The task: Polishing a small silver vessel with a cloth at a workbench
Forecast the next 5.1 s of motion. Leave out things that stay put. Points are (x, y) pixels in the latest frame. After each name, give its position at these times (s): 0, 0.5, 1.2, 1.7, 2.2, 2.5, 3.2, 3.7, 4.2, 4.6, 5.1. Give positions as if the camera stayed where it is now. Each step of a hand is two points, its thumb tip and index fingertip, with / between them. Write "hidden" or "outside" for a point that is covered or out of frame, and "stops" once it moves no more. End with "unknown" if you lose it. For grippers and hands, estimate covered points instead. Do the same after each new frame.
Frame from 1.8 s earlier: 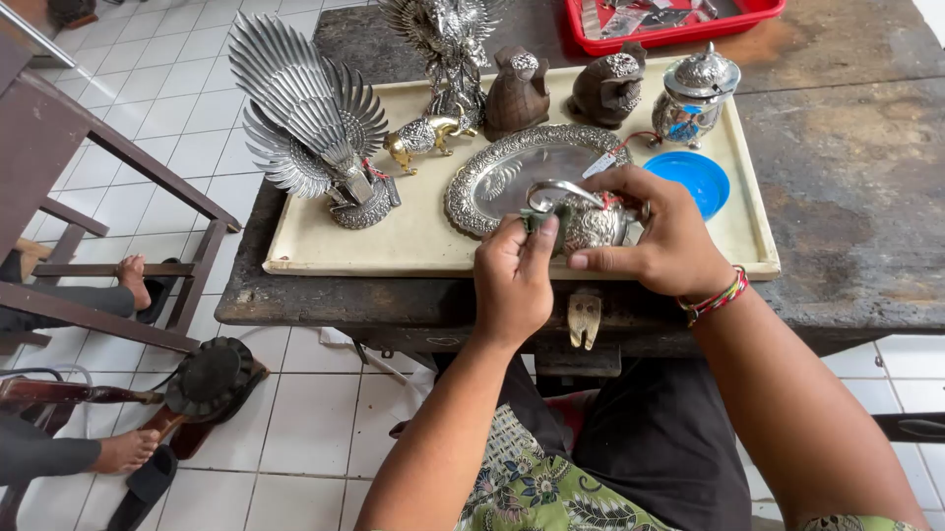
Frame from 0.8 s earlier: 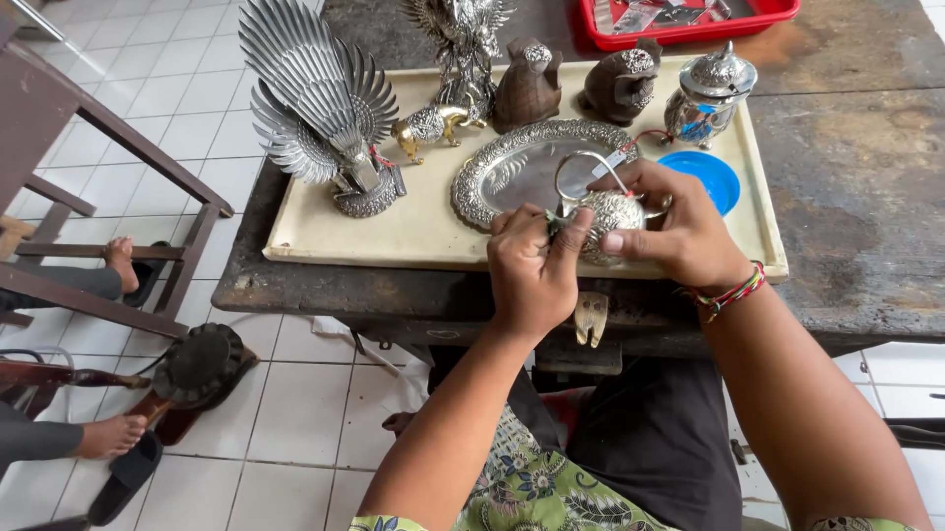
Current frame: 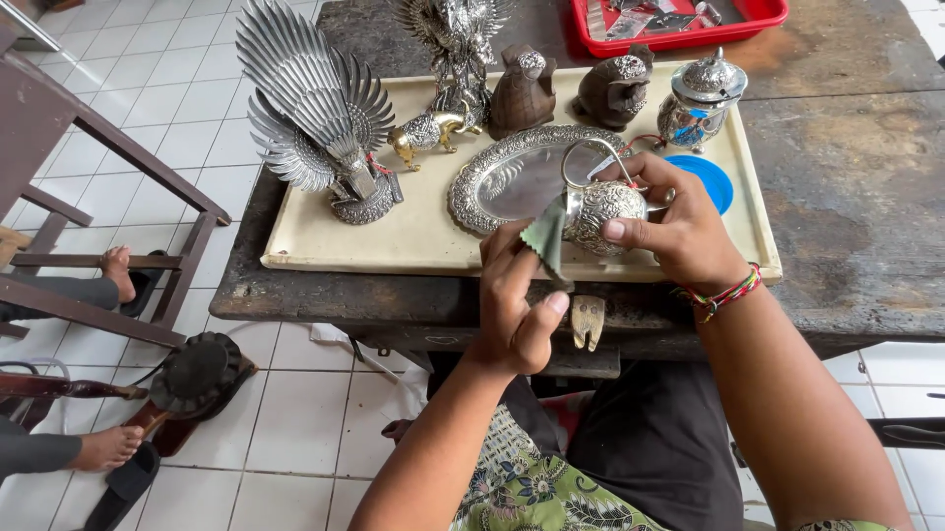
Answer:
small embossed silver jug with loop handle: (605, 212) (599, 222) (606, 217) (605, 205) (609, 206) (590, 205) (588, 208) (599, 192) (592, 209) (600, 197) (583, 206)
green polishing cloth: (548, 236) (557, 247) (562, 227) (567, 210) (554, 225) (528, 205) (539, 189) (534, 218) (546, 195) (541, 203) (539, 186)
left hand: (568, 294)/(559, 286) (564, 241)/(549, 255) (568, 231)/(560, 257) (567, 216)/(564, 238) (562, 229)/(550, 243) (559, 196)/(538, 224) (556, 187)/(545, 241) (548, 223)/(557, 230) (554, 189)/(554, 224) (561, 192)/(560, 225) (547, 189)/(552, 219)
right hand: (602, 226)/(601, 177) (592, 250)/(594, 194) (596, 226)/(592, 187) (582, 218)/(591, 172) (625, 202)/(601, 149) (581, 255)/(589, 162) (582, 246)/(590, 166) (595, 225)/(607, 155) (581, 248)/(591, 165) (592, 229)/(605, 156) (576, 248)/(587, 171)

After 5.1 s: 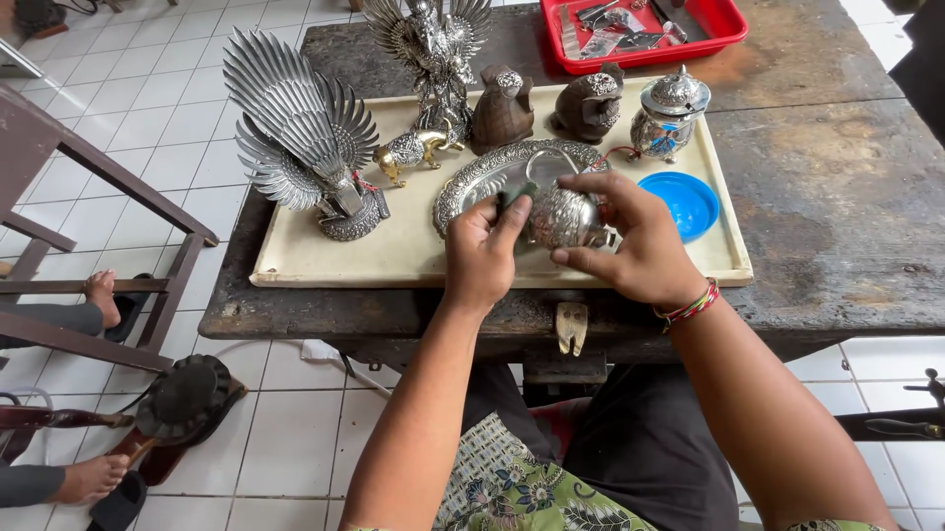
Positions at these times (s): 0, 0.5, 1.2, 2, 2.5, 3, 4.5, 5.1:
small embossed silver jug with loop handle: (561, 217) (565, 216) (562, 214) (548, 235) (552, 228) (546, 235) (555, 222) (543, 244)
green polishing cloth: (518, 199) (506, 216) (509, 208) (508, 206) (512, 219) (517, 208) (506, 200) (515, 209)
left hand: (526, 201)/(532, 230) (527, 206)/(523, 245) (504, 219)/(515, 236) (516, 210)/(524, 220) (526, 212)/(536, 230) (515, 205)/(522, 234) (498, 223)/(522, 227) (514, 207)/(518, 243)
right hand: (556, 256)/(563, 183) (562, 256)/(569, 177) (554, 247)/(561, 190) (553, 262)/(538, 221) (541, 260)/(552, 201) (537, 264)/(539, 217) (537, 251)/(561, 198) (540, 269)/(531, 233)

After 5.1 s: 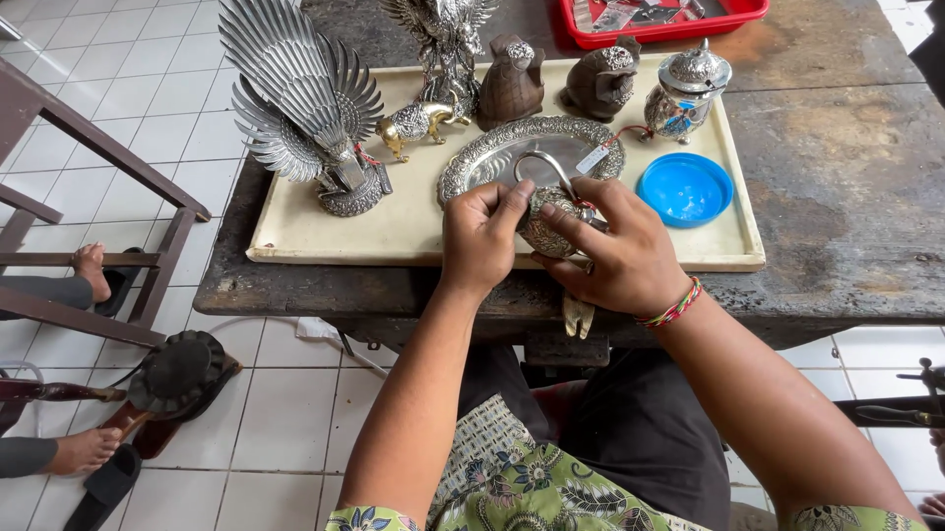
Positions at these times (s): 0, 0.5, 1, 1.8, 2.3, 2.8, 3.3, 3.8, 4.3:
small embossed silver jug with loop handle: (554, 223) (572, 207) (584, 191) (585, 195) (576, 205) (585, 193) stops
green polishing cloth: (527, 185) (533, 193) (544, 188) (547, 186) (538, 186) (527, 192) (531, 201) (527, 195) (537, 201)
left hand: (525, 184)/(527, 221) (536, 197)/(545, 217) (539, 191)/(553, 204) (547, 194)/(553, 217) (542, 194)/(535, 219) (549, 203)/(536, 212) (538, 202)/(525, 204) (544, 207)/(533, 210) (534, 207)/(537, 212)
right hand: (549, 249)/(543, 210) (550, 240)/(580, 178) (570, 221)/(598, 159) (579, 224)/(601, 163) (559, 247)/(569, 157) (569, 237)/(590, 148) (563, 228)/(597, 146) stops

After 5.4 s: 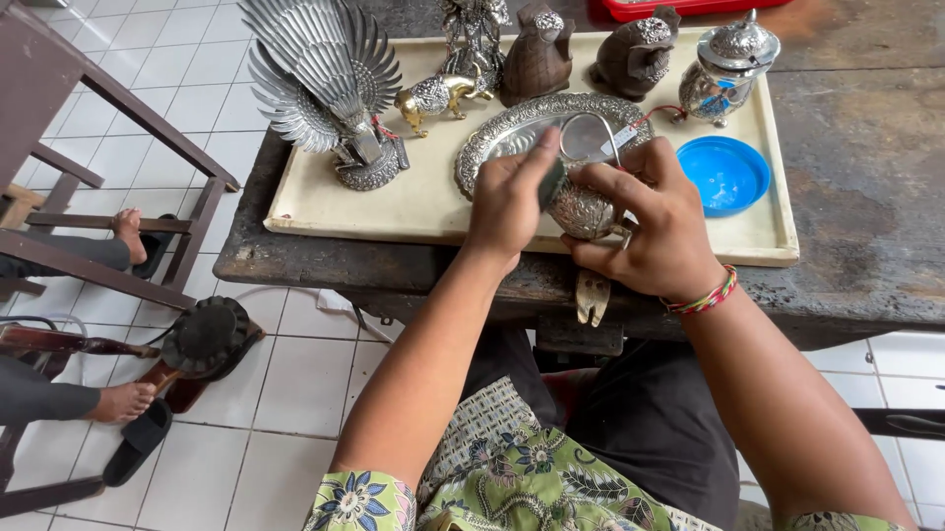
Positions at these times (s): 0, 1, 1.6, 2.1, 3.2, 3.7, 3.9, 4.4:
small embossed silver jug with loop handle: (585, 204) (599, 193) (641, 179) (652, 175) (643, 162) (599, 198) (587, 210) (588, 186)
green polishing cloth: (551, 183) (565, 167) (599, 180) (595, 195) (577, 170) (556, 198) (555, 187) (554, 158)
left hand: (547, 141)/(554, 194) (564, 173)/(582, 208) (610, 209)/(591, 196) (579, 215)/(600, 212) (601, 157)/(572, 196) (587, 150)/(537, 193) (591, 129)/(575, 176) (577, 167)/(573, 193)
right hand: (571, 232)/(579, 171) (573, 224)/(597, 156) (623, 226)/(645, 145) (660, 196)/(635, 136) (614, 198)/(651, 123) (578, 241)/(600, 174) (571, 239)/(573, 191) (565, 221)/(605, 144)

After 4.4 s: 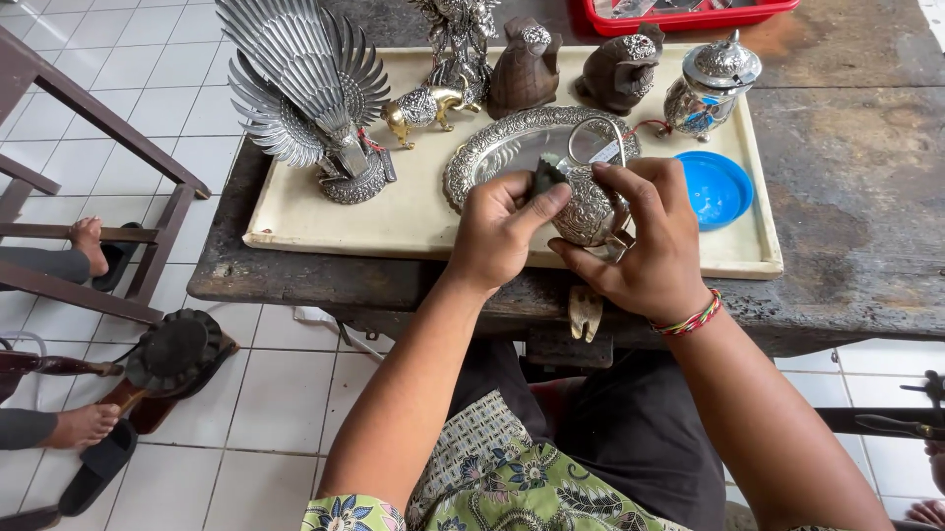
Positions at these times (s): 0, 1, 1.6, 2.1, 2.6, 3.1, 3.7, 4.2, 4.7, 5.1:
small embossed silver jug with loop handle: (582, 205) (549, 195) (530, 183) (526, 177) (513, 182) (524, 184) (530, 184) (531, 184) (522, 180) (515, 180)
green polishing cloth: (548, 177) (570, 145) (664, 137) (653, 157) (559, 186) (570, 186) (578, 184) (560, 191) (569, 175) (563, 181)
left hand: (571, 187)/(567, 212) (570, 204)/(513, 173) (544, 187)/(489, 115) (513, 139)/(517, 129) (499, 131)/(510, 135) (521, 136)/(527, 151) (514, 133)/(522, 154) (521, 134)/(525, 156) (482, 120)/(516, 135) (474, 123)/(505, 132)
right hand: (558, 238)/(599, 164) (621, 138)/(629, 147) (691, 153)/(717, 74) (676, 150)/(684, 149) (544, 197)/(564, 136) (555, 188)/(560, 143) (556, 191)/(563, 143) (546, 181)/(552, 150) (541, 184)/(544, 157) (537, 184)/(540, 153)

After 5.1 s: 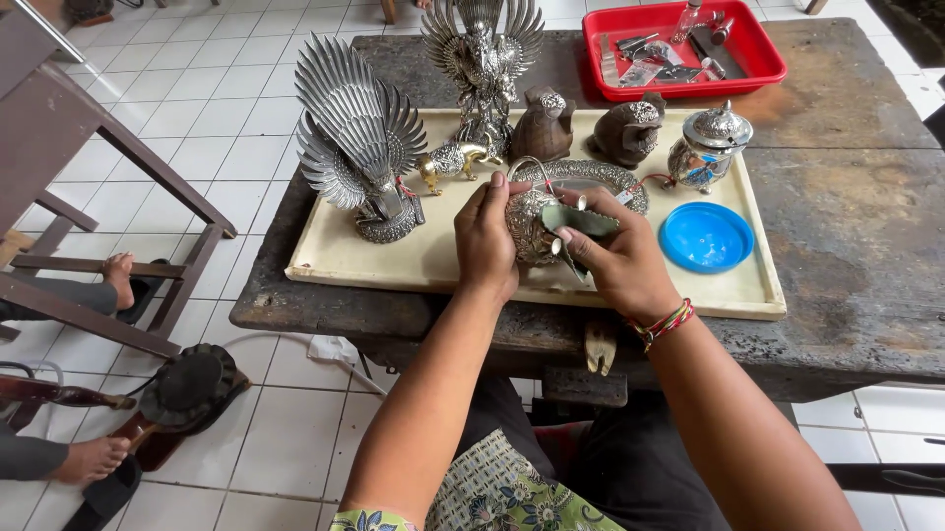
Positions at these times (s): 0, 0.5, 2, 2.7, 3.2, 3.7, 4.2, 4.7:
small embossed silver jug with loop handle: (533, 226) (530, 217) (553, 226) stops
green polishing cloth: (577, 227) (568, 244) (586, 246) (579, 243) (597, 257) (607, 252) (608, 222) (585, 259)
left hand: (498, 176)/(525, 184) (488, 172)/(514, 179) (574, 245)/(542, 193) (580, 244)/(551, 203) (577, 257)/(539, 209) (575, 257)/(537, 213) (582, 257)/(549, 207) (580, 244)/(543, 215)
right hand: (554, 229)/(557, 203) (543, 256)/(553, 206) (582, 230)/(595, 212) (583, 223)/(602, 209) (588, 235)/(588, 205) (593, 234)/(592, 205) (593, 207)/(601, 184) (566, 243)/(586, 201)

